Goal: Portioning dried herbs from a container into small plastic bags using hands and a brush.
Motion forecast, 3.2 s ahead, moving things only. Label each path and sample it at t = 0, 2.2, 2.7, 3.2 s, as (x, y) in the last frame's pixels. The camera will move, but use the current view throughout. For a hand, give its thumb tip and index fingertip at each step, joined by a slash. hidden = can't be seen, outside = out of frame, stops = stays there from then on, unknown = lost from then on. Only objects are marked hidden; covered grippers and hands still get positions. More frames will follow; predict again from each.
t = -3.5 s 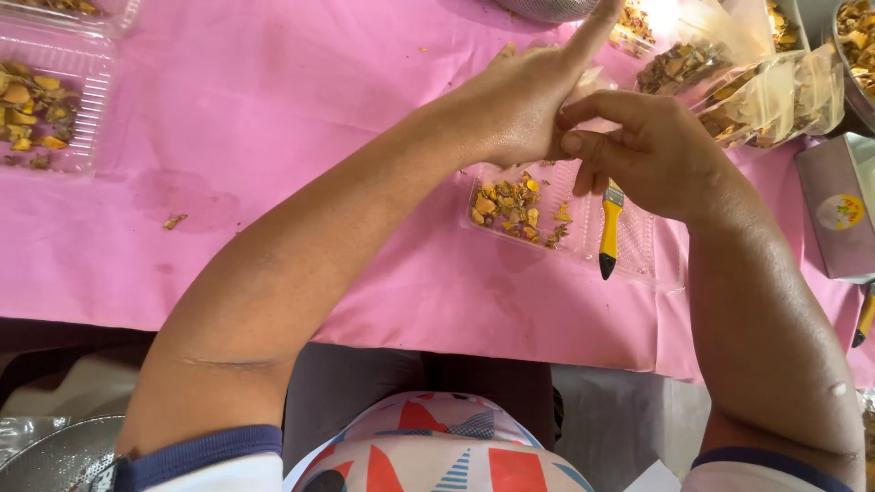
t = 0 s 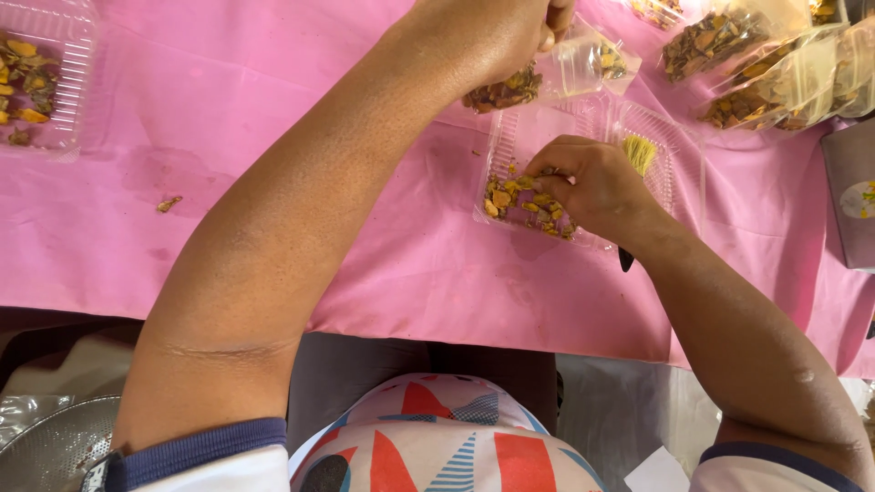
small clear zip bag of dried herbs: (517, 79) hidden hidden (567, 112)
loose yellow-brown dried herb pieces: (526, 205) (527, 198) (527, 198) (505, 219)

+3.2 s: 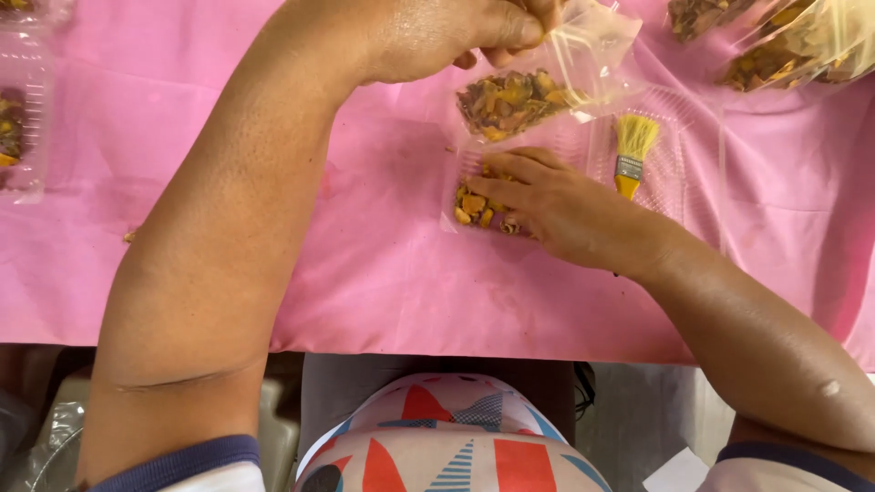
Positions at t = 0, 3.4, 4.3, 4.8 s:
small clear zip bag of dried herbs: (533, 90) (538, 47) (498, 44) (505, 32)
loose yellow-brown dried herb pieces: (492, 208) (522, 201) (504, 213) (514, 211)
left hand: (527, 29)/(534, 50) (515, 2)/(509, 21) (489, 8)/(504, 11) outside
right hand: (525, 219)/(466, 187) (792, 95)/(765, 93) (581, 221)/(490, 217) (563, 224)/(501, 223)

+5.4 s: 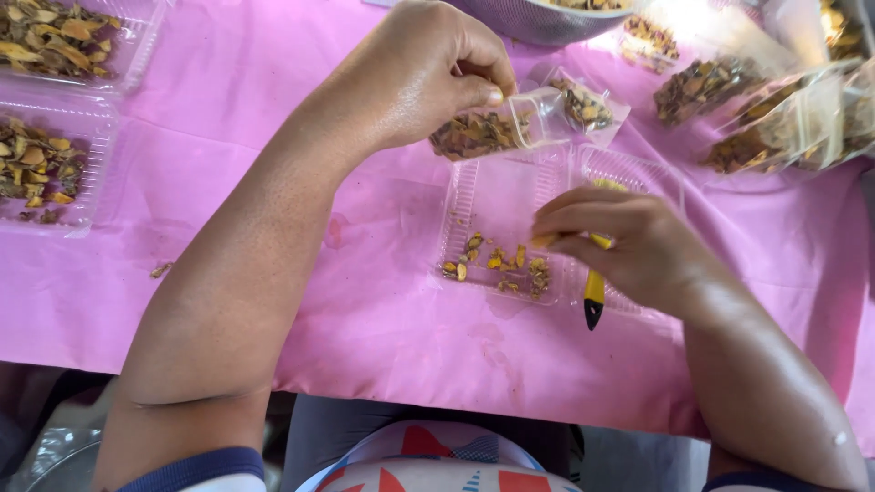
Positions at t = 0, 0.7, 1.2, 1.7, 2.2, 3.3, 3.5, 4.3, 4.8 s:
small clear zip bag of dried herbs: (498, 127) (522, 147) (546, 143) (545, 171) (551, 170) (558, 144) (564, 136) (520, 135) (502, 149)
left hand: (491, 98)/(508, 106) (531, 116)/(541, 113) (540, 105)/(551, 97) (562, 125)/(573, 118) (552, 124)/(564, 116) (574, 122)/(567, 91) (579, 237)/(555, 120) (518, 140)/(485, 147) (493, 186)/(497, 84)
right hand: (545, 249)/(531, 239) (586, 130)/(585, 90) (614, 173)/(616, 121) (588, 185)/(575, 156) (601, 183)/(583, 167) (600, 133)/(603, 125) (571, 140)/(574, 139) (572, 287)/(527, 296) (562, 281)/(530, 300)

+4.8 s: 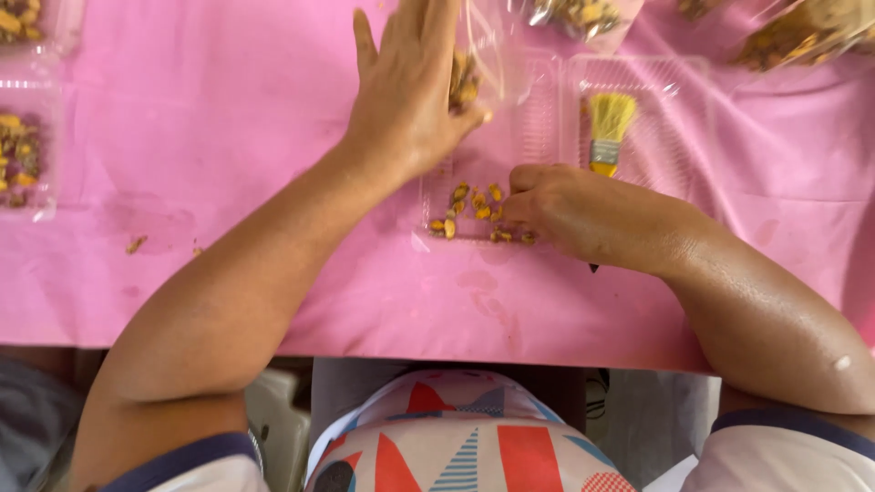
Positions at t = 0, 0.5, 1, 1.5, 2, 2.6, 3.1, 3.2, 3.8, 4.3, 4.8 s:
small clear zip bag of dried herbs: (479, 68) (504, 85) (505, 82) (496, 80) (487, 79) (487, 77) (489, 68) (491, 68) (499, 77) (512, 94) (499, 85)
loose yellow-brown dried herb pieces: (481, 216) (476, 209) (476, 209) (448, 203) (460, 194) (477, 210) (464, 197) (464, 199) (483, 189) (506, 201) (506, 201)
left hand: (475, 114)/outside (514, 146)/outside (527, 135)/(480, 4) unknown
right hand: (557, 216)/(523, 239) (522, 55)/(518, 47) (617, 56)/(594, 68) (490, 208)/(467, 210) (480, 199)/(470, 205) (507, 233)/(461, 194) (492, 200)/(463, 194) (487, 201)/(464, 195) (501, 197)/(481, 199) (557, 74)/(570, 62) (586, 177)/(566, 155)

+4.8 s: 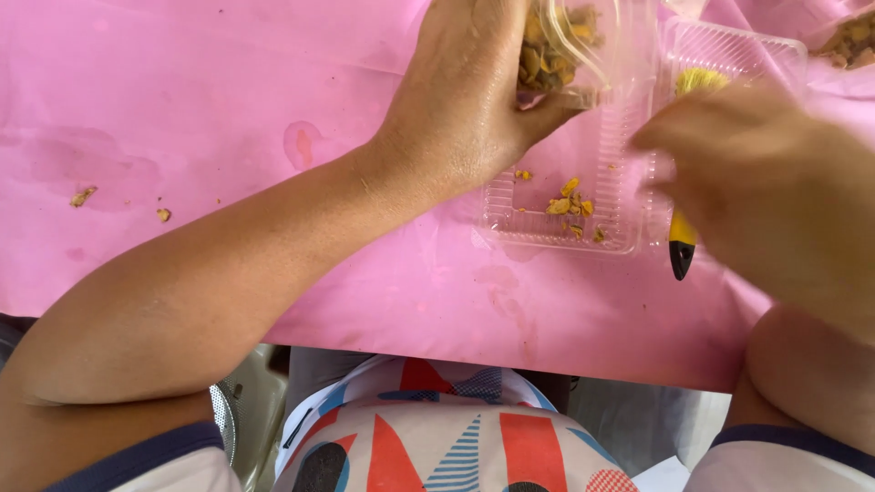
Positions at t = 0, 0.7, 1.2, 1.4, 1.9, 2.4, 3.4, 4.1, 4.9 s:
small clear zip bag of dried herbs: (574, 49) (571, 49) (577, 45) (577, 44) (591, 89) (583, 63) (587, 53) (589, 48) (587, 71)
loose yellow-brown dried herb pieces: (570, 206) (546, 208) (542, 200) (581, 160) (638, 64) (543, 210) (528, 204) (507, 199) (507, 199)
left hand: (591, 90)/(563, 35) (564, 71)/(542, 18) (568, 71)/(544, 14) (560, 81)/(536, 15) (570, 139)/outside (608, 96)/(563, 36) (586, 91)/(558, 23) (577, 82)/(570, 6) (596, 112)/(575, 41)
right hand: (652, 179)/(633, 148) (567, 200)/(509, 190) (539, 204)/(545, 204) (576, 175)/(575, 178) (637, 57)/(662, 22) (698, 111)/(664, 125) (606, 212)/(559, 218) (548, 190)/(528, 193) (805, 155)/(741, 63)

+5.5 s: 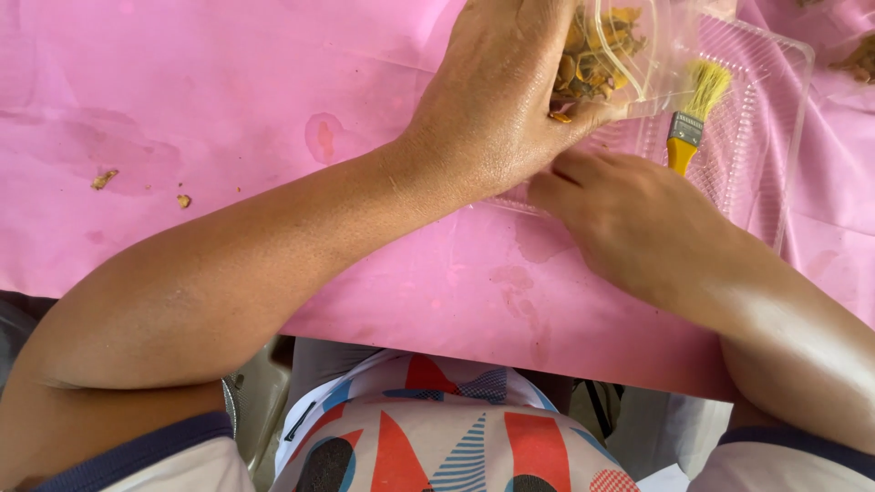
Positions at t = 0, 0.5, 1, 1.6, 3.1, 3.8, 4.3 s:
small clear zip bag of dried herbs: (612, 57) (623, 75) (622, 70) (653, 52) (614, 97) (626, 93) (619, 93)
loose yellow-brown dried herb pieces: (548, 182) (570, 169) hidden hidden hidden hidden hidden
left hand: (620, 89)/(594, 17) (607, 86)/outside (587, 115)/outside (659, 172)/outside (646, 65)/(664, 45) (652, 27)/(658, 20) (646, 31)/(653, 21)
right hand: (569, 204)/(536, 188) (586, 168)/(561, 139) (840, 83)/(852, 47) (714, 37)/(734, 36) (645, 136)/(620, 141) (683, 130)/(686, 78) (678, 148)/(660, 79)

